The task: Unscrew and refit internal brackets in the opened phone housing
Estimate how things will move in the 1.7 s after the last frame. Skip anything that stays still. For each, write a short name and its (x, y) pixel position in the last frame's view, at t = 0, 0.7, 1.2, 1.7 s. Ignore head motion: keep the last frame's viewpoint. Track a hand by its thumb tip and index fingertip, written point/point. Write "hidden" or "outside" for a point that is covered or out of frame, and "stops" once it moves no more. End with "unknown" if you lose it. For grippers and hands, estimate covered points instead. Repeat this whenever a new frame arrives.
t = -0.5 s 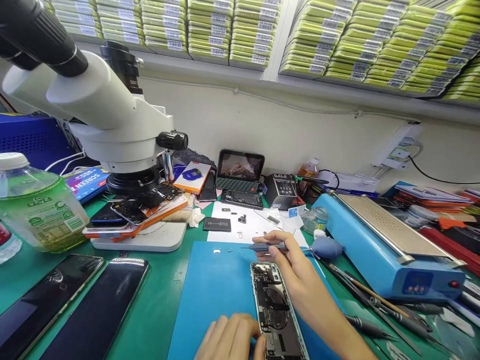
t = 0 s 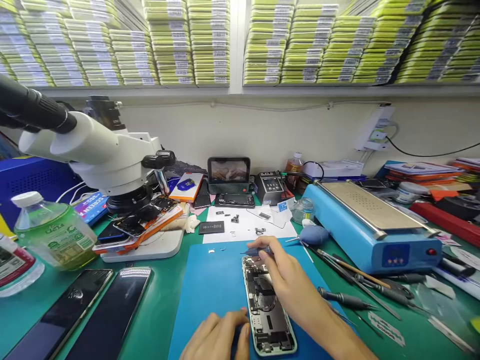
small metal precision screwdriver: (261, 251) (262, 239) (244, 248) (278, 252)
right hand: (260, 249)/(250, 247) (262, 236)/(255, 225) (246, 246)/(231, 230) (268, 248)/(269, 227)

